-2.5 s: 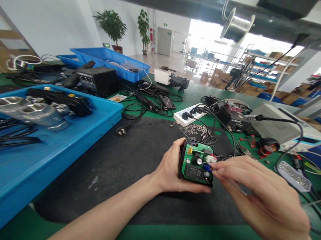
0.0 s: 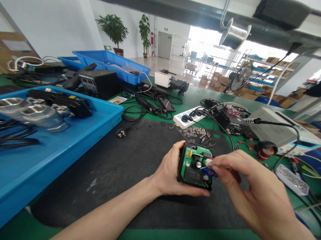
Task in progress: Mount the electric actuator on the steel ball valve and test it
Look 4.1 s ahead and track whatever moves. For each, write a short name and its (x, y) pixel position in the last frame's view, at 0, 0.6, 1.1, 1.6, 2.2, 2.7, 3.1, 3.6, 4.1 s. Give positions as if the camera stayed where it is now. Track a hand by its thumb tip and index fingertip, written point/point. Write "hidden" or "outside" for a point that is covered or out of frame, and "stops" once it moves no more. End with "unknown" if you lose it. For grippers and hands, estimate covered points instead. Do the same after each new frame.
thin metal hex key: (209, 167) (213, 176) (217, 179) (217, 177) (218, 180) (216, 171) (214, 171) (212, 165) (214, 157)
right hand: (219, 169)/(215, 166) (226, 189)/(219, 184) (226, 189)/(220, 185) (227, 187)/(220, 184) (225, 190)/(221, 189) (225, 181)/(222, 176) (225, 180)/(221, 177) (221, 170)/(220, 165) (219, 155)/(217, 146)

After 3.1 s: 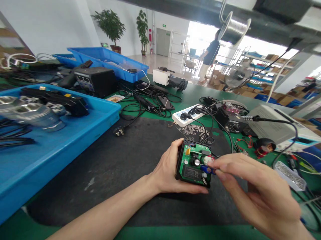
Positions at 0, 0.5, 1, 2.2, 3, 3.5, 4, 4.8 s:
thin metal hex key: (213, 169) (211, 163) (212, 155) (215, 166) (222, 176) (221, 174) (221, 173) (216, 168)
right hand: (223, 177)/(219, 174) (220, 167)/(218, 163) (218, 152)/(216, 144) (223, 172)/(214, 169) (228, 188)/(232, 194) (229, 181)/(225, 185) (231, 178)/(228, 184) (222, 178)/(218, 171)

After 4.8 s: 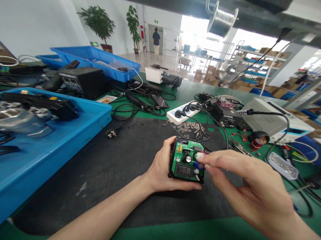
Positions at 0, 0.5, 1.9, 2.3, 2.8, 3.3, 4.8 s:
thin metal hex key: (206, 165) (204, 160) (192, 145) (197, 153) (201, 162) (204, 173) (194, 146)
right hand: (212, 174)/(207, 167) (211, 166)/(207, 159) (189, 135)/(188, 132) (204, 152)/(203, 144) (214, 170)/(211, 166) (221, 195)/(211, 186) (187, 133)/(190, 136)

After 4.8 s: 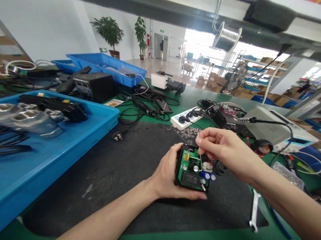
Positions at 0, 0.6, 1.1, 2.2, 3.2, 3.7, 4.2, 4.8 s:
thin metal hex key: (200, 153) (206, 165) (213, 176) (216, 188) (211, 168) (213, 173) (214, 176) (215, 177)
right hand: (195, 140)/(197, 142) (215, 163)/(213, 161) (228, 194)/(219, 187) (226, 206)/(219, 202) (226, 172)/(218, 168) (224, 177)/(212, 172) (229, 187)/(221, 181) (229, 187)/(222, 185)

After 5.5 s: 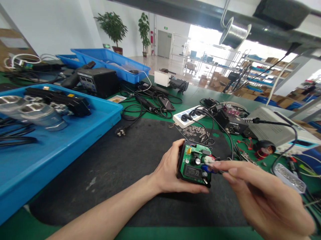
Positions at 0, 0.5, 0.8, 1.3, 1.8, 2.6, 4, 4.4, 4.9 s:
thin metal hex key: (217, 169) (220, 182) (222, 178) (218, 181) (214, 167) (216, 170) (217, 175) (212, 167) (215, 174)
right hand: (227, 175)/(219, 172) (232, 191)/(226, 191) (232, 185)/(228, 185) (232, 195)/(222, 192) (228, 171)/(220, 170) (228, 177)/(223, 177) (229, 184)/(224, 183) (225, 172)/(219, 169) (231, 184)/(223, 182)

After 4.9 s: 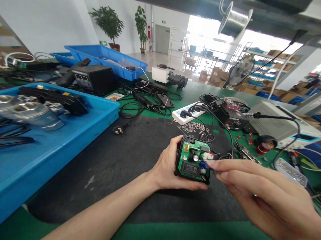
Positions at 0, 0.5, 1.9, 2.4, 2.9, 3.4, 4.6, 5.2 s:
black electric actuator with green circuit board: (193, 161) (193, 160) (193, 161) (193, 161) (190, 154) stops
thin metal hex key: (213, 171) (211, 164) (224, 176) (223, 183) (200, 169) (204, 165) (203, 133) (210, 145)
left hand: (203, 191)/(185, 137) (203, 191)/(186, 137) (203, 191)/(186, 137) (202, 190)/(185, 137) (200, 178)/(195, 141) (199, 180)/(195, 136) stops
right hand: (230, 181)/(221, 178) (221, 170)/(217, 166) (216, 177)/(211, 170) (215, 181)/(213, 177) (209, 161)/(204, 155) (209, 161)/(201, 158) (200, 135)/(202, 136) (209, 151)/(210, 149)

